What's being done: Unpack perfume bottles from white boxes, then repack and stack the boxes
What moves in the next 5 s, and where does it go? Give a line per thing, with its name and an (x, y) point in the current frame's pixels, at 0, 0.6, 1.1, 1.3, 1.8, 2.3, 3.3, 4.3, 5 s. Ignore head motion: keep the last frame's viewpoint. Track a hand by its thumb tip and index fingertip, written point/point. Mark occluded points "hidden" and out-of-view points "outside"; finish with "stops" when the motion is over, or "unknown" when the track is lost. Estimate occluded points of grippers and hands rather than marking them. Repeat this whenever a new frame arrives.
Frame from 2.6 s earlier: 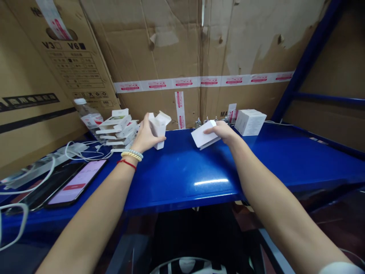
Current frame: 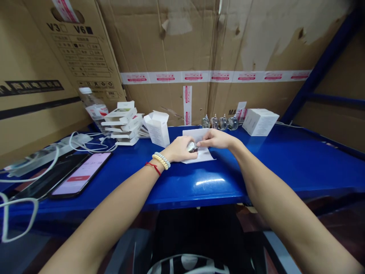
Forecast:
white cardboard insert: (198, 145) (199, 152) (199, 152) (199, 152) (199, 152) (199, 152) (194, 154) (183, 161) (188, 160)
round glass perfume bottle: (192, 147) (186, 152) (187, 126) (195, 120) (197, 126) stops
left hand: (196, 154)/(195, 148) (192, 146)/(195, 157) (196, 119)/(190, 120) (204, 119)/(193, 114) (205, 126)/(199, 123) (204, 125)/(196, 114) (199, 156)/(195, 143) (187, 164)/(186, 152) (193, 175)/(190, 148)
right hand: (198, 146)/(209, 149) (200, 146)/(202, 150) (206, 144)/(209, 140) (208, 145)/(212, 143) (214, 140)/(215, 140) (212, 143)/(214, 138) (207, 140)/(203, 136) (193, 129)/(191, 126) (199, 141)/(198, 137)

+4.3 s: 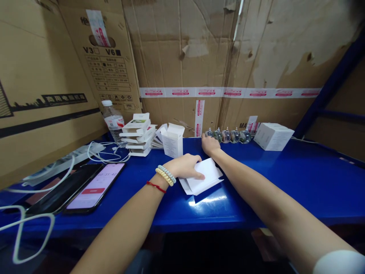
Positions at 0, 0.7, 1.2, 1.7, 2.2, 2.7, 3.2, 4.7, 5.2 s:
white perfume box: (173, 141) (173, 141) (173, 141) (173, 141) (202, 142) (208, 144) stops
white cardboard insert: (202, 177) (208, 175) (190, 141) (155, 102) (170, 115) (173, 133) (171, 138) (168, 135) (168, 135)
left hand: (205, 179)/(201, 165) (214, 192)/(205, 161) (188, 144)/(182, 121) (164, 104)/(139, 89) (174, 120)/(160, 102) (172, 134)/(170, 122) (171, 127)/(169, 124) (188, 142)/(183, 131) (205, 152)/(198, 142)
right hand: (206, 141)/(203, 138) (214, 155)/(212, 150) (215, 142)/(212, 139) (175, 154)/(190, 131) (204, 150)/(204, 144) (209, 152)/(210, 145) (209, 152)/(209, 146) (211, 156)/(210, 145) (211, 149)/(214, 135)

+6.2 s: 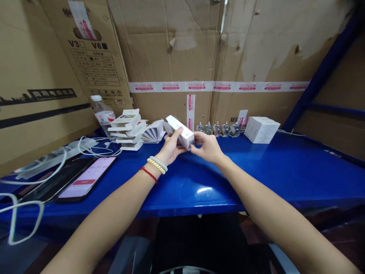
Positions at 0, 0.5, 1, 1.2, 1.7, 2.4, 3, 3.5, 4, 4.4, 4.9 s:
white perfume box: (180, 132) (182, 132) (181, 131) (175, 128) (125, 99) (129, 108) (124, 111) stops
white perfume box: (266, 132) (266, 132) (266, 132) (266, 132) (266, 132) (266, 132) (261, 131) (265, 132) (192, 144) (192, 153) (191, 145)
left hand: (183, 127)/(184, 132) (184, 127)/(175, 130) (183, 126)/(183, 131) (189, 133)/(184, 130) (127, 97)/(120, 96) (146, 119)/(144, 115) (179, 143)/(176, 135) (182, 144)/(179, 136) (199, 160)/(193, 135) (193, 165)/(195, 144) (193, 148)/(188, 133)
right hand: (190, 147)/(187, 136) (196, 144)/(193, 137) (193, 149)/(183, 137) (191, 149)/(177, 143) (189, 148)/(187, 130) (189, 153)/(185, 137) (247, 122)/(258, 114) (250, 130)/(274, 119) (193, 151)/(189, 129) (204, 153)/(193, 138) (197, 145)/(195, 143)

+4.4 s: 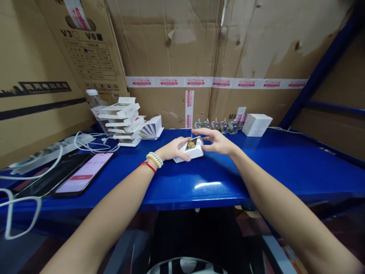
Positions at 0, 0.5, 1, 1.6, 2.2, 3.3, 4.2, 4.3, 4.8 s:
white perfume box: (190, 149) (189, 141) (195, 141) (192, 133) (187, 137) (173, 129) stops
white cardboard insert: hidden hidden hidden hidden hidden (212, 139) (206, 152) (197, 153) (176, 156)
round glass perfume bottle: hidden hidden hidden hidden hidden hidden (215, 154) (215, 149) (211, 146)
left hand: (191, 161)/(193, 140) (190, 144)/(186, 130) (187, 153)/(189, 132) (188, 146)/(189, 122) (190, 141)/(208, 128) (179, 135)/(160, 113) (203, 164)/(200, 144) (193, 166)/(194, 143) (216, 158)/(211, 135)
right hand: (202, 149)/(191, 134) (195, 141)/(193, 139) (201, 141)/(194, 131) (197, 138)/(198, 140) (191, 140)/(194, 135) (212, 136)/(212, 136) (205, 136)/(206, 149) (208, 142)/(210, 150) (210, 146)/(206, 139)

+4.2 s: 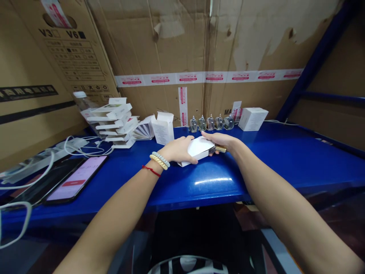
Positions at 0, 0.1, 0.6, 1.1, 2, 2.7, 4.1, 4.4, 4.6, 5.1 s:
white cardboard insert: (197, 150) (188, 152) (164, 157) stops
round glass perfume bottle: (210, 151) (210, 146) (205, 143) (196, 143) (193, 149) (193, 145) hidden (186, 127) (186, 128) (183, 127)
gold bottle cap: (221, 149) (223, 148) (218, 144) hidden hidden hidden (200, 147) stops
left hand: (197, 162)/(194, 141) (188, 165)/(189, 141) (211, 155)/(205, 132) (204, 151)/(194, 142) (193, 152)/(201, 142) (204, 148)/(194, 141) (170, 158)/(165, 152) (155, 133)/(146, 140) (151, 130)/(144, 135) (147, 127)/(143, 132)
right hand: (199, 133)/(201, 146) (203, 139)/(205, 147) (203, 144)/(199, 136) (194, 133)/(205, 138) (200, 135)/(198, 135) (213, 147)/(210, 140) unknown

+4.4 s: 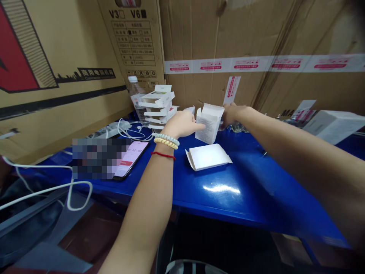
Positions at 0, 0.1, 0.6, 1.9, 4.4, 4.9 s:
white perfume box: (209, 123) (209, 123) (209, 123) (209, 123) (204, 119) (203, 117)
left hand: (204, 127)/(193, 132) (199, 122)/(191, 127) (195, 119)/(189, 123) (198, 102)/(189, 93) (207, 127)/(193, 98) (206, 126)/(191, 96)
right hand: (215, 128)/(217, 119) (216, 128)/(219, 119) (224, 126)/(223, 118) (255, 152)/(259, 151) (223, 127)/(218, 119) (222, 127)/(216, 125)

